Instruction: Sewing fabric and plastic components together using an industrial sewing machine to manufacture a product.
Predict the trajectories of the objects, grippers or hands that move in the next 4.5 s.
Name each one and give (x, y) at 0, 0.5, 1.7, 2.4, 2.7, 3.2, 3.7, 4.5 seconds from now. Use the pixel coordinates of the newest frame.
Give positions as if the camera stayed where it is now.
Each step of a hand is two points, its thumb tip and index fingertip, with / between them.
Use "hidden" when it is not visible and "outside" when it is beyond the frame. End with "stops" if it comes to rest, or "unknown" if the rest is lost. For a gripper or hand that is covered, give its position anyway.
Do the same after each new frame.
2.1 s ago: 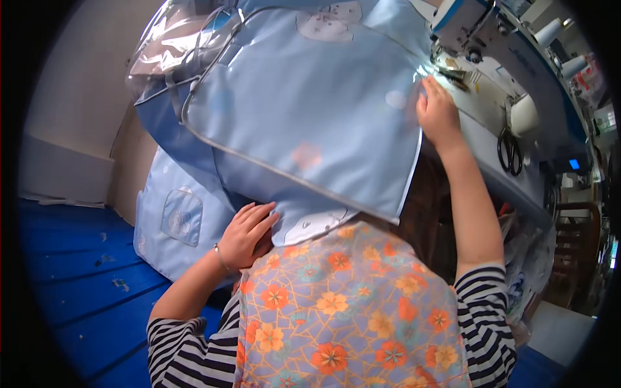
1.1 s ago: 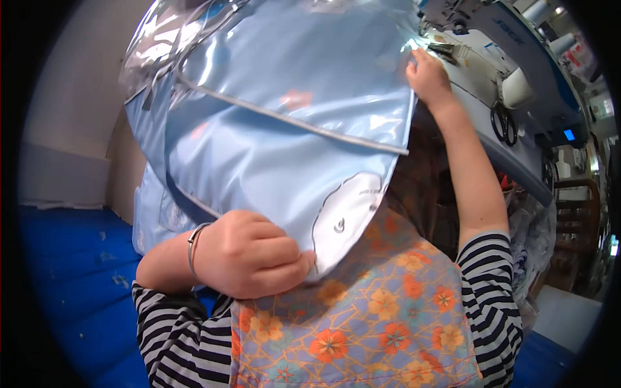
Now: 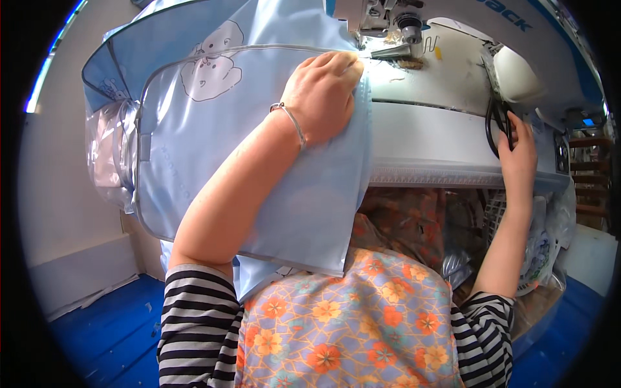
light blue printed fabric cover with clear plastic panel: (238, 136) (236, 138) (243, 137) (242, 123) (240, 120) (228, 107) (225, 93) (221, 91)
black scissors: (498, 112) (409, 99) (422, 94) (492, 112) stops
left hand: (345, 89)/(359, 67) (346, 87)/(360, 63) (354, 80)/(360, 59) (355, 83)/(360, 67) (354, 78)/(361, 63) (341, 72)/(353, 58) (324, 64)/(339, 46) (321, 62)/(336, 45)
right hand: (508, 136)/(515, 113) (429, 126)/(424, 93) (433, 104)/(423, 83) (503, 127)/(507, 104) (414, 165)/(401, 151) (358, 203)/(351, 191) (512, 204)/(512, 201) (511, 207)/(511, 206)

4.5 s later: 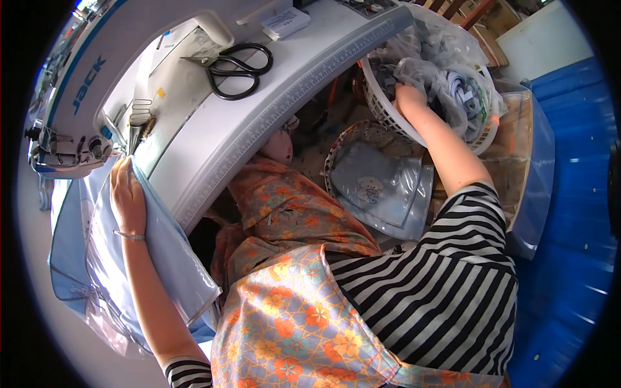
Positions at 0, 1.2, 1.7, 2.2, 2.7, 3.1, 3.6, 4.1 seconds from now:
light blue printed fabric cover with clear plastic panel: (107, 247) (116, 251) (116, 251) (116, 251) (116, 251) (131, 268) (131, 260) (127, 254)
long gray strap: hidden hidden (405, 34) (122, 218) (121, 227) (96, 217) (100, 216) (97, 207)
left hand: (128, 179)/(126, 159) (154, 231)/(160, 208) (165, 228)/(166, 202) (139, 241)/(145, 237) (124, 241)/(125, 238) (127, 183)/(124, 168) (140, 179)/(139, 167) (141, 172)/(138, 159)
right hand: (395, 90)/(396, 88) (385, 77)/(381, 66) (407, 32)/(400, 26) (147, 155)/(142, 152) (139, 165)/(135, 164) (143, 152)/(137, 155) (143, 152)/(137, 152) (158, 157)/(149, 158)

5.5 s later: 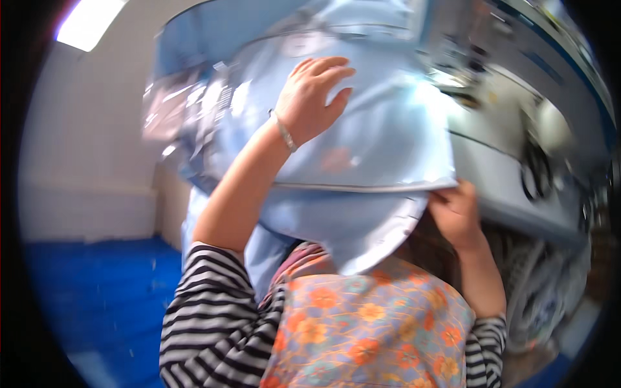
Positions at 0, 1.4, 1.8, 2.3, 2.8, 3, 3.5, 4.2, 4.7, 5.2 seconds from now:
light blue printed fabric cover with clear plastic panel: (301, 150) (319, 125) (288, 112) (302, 94) (279, 108) (277, 113) (280, 101) (290, 87) (261, 90) (265, 86)
long gray strap: (335, 31) (335, 31) (335, 31) (335, 31) (335, 31) (335, 31) (335, 31) (335, 31) (335, 4) (394, 8)
left hand: (328, 91)/(331, 77) (141, 174)/(140, 179) (103, 65)/(98, 67) outside (406, 120)/(423, 101) (405, 127)/(422, 108) (420, 115)/(423, 101) (418, 111)/(426, 98) (380, 29)/(381, 23) (381, 33)/(386, 27)
right hand: (429, 195)/(421, 183) (422, 198)/(418, 183) (418, 201)/(414, 186) (403, 205)/(395, 189) (380, 224)/(372, 208) (387, 221)/(380, 209) (406, 200)/(397, 191) (414, 170)/(411, 156) (415, 174)/(408, 155) (415, 169)/(406, 152)

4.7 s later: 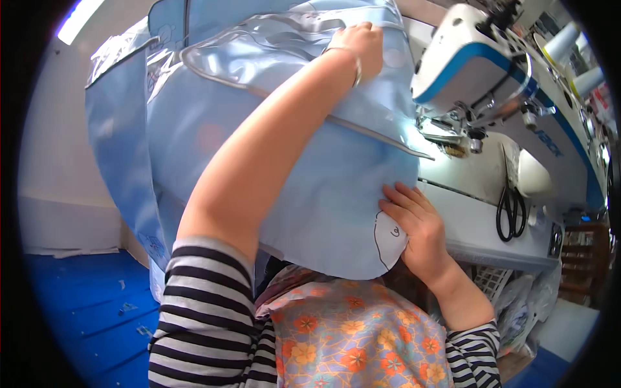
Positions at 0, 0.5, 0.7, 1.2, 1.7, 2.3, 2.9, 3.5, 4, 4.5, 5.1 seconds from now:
light blue printed fabric cover with clear plastic panel: (233, 121) (238, 118) (255, 141) (255, 141) (263, 141) (261, 144) (262, 135) (273, 126) (273, 120) (263, 124) (249, 100)
long gray strap: (330, 25) (404, 47) (425, 176) (449, 172) (440, 150) (435, 145) (435, 124) (435, 112) (427, 106) hidden hidden
left hand: (371, 57)/(372, 50) (376, 66)/(382, 60) (400, 146)/(414, 137) (413, 151)/(407, 153) (409, 157)/(419, 146) (396, 163)/(413, 149) (401, 157)/(411, 148) (396, 140)/(411, 132) (396, 134)/(411, 122) (283, 206)/(308, 189) (302, 153)/(331, 139)
right hand: (393, 223)/(387, 203) (394, 218)/(386, 201) (423, 210)/(406, 191) (429, 154)/(429, 134) (419, 133)/(420, 135) (433, 159)/(426, 145) (432, 156)/(422, 140) (432, 156)/(421, 139) (427, 162)/(418, 142) (425, 170)/(417, 151) (417, 169)/(408, 149)

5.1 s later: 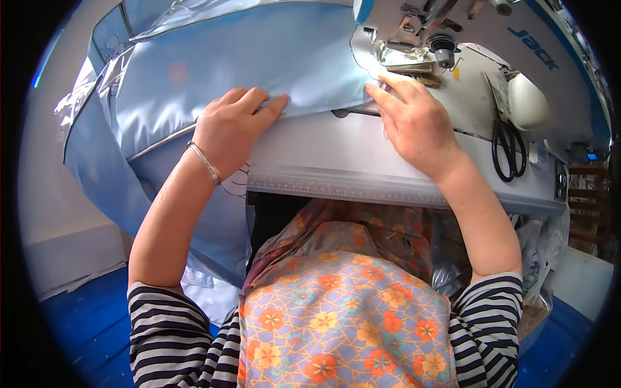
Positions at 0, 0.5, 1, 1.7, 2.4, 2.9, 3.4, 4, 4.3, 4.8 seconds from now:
light blue printed fabric cover with clear plastic panel: (194, 82) (217, 97) (201, 116) (223, 169) (274, 167) (263, 135) (262, 182) (229, 154) (215, 140) (226, 104)
left hand: (256, 120)/(283, 97) (338, 151)/(347, 130) (362, 104)/(367, 102) (361, 98)/(368, 89) (337, 87)/(368, 73) (318, 44)/(356, 43) (309, 100)/(327, 73) (107, 248)/(113, 235) (53, 192)/(64, 180) (100, 134)/(104, 136)
right hand: (388, 111)/(372, 90) (389, 103)/(380, 77) (383, 174)/(379, 149) (364, 225)/(352, 209) (406, 187)/(397, 167) (366, 189)/(352, 176) (379, 255)/(362, 241) (385, 205)/(372, 199) (393, 177)/(377, 167) (390, 120)/(377, 107)

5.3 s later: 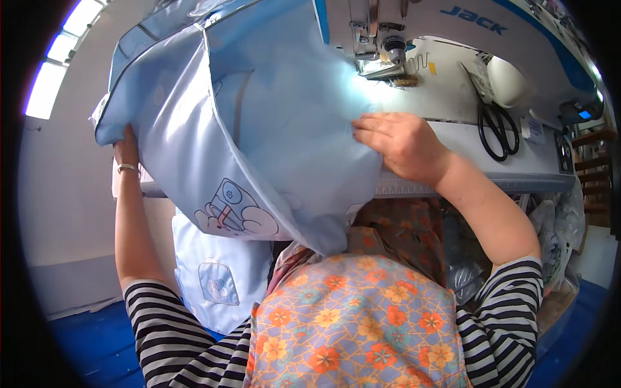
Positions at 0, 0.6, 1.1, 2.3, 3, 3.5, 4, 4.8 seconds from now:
light blue printed fabric cover with clear plastic panel: (247, 121) (262, 116) (264, 114) (253, 116) stops
short gray strap: hidden hidden hidden hidden (543, 201) (363, 123) (380, 125) (363, 77)
left hand: (129, 122)/(124, 132) (141, 96)/(136, 101) (302, 232)/(295, 202) (352, 125)/(359, 107) (377, 134)/(388, 119) (371, 113)/(385, 120) (381, 118)/(394, 138) (353, 101)/(357, 95)
right hand: (380, 143)/(360, 131) (380, 136)/(360, 121) (373, 196)/(347, 181) (538, 256)/(537, 255) (543, 205)/(539, 202) (386, 161)/(386, 142) (391, 110)/(397, 109) (369, 81)/(373, 78)

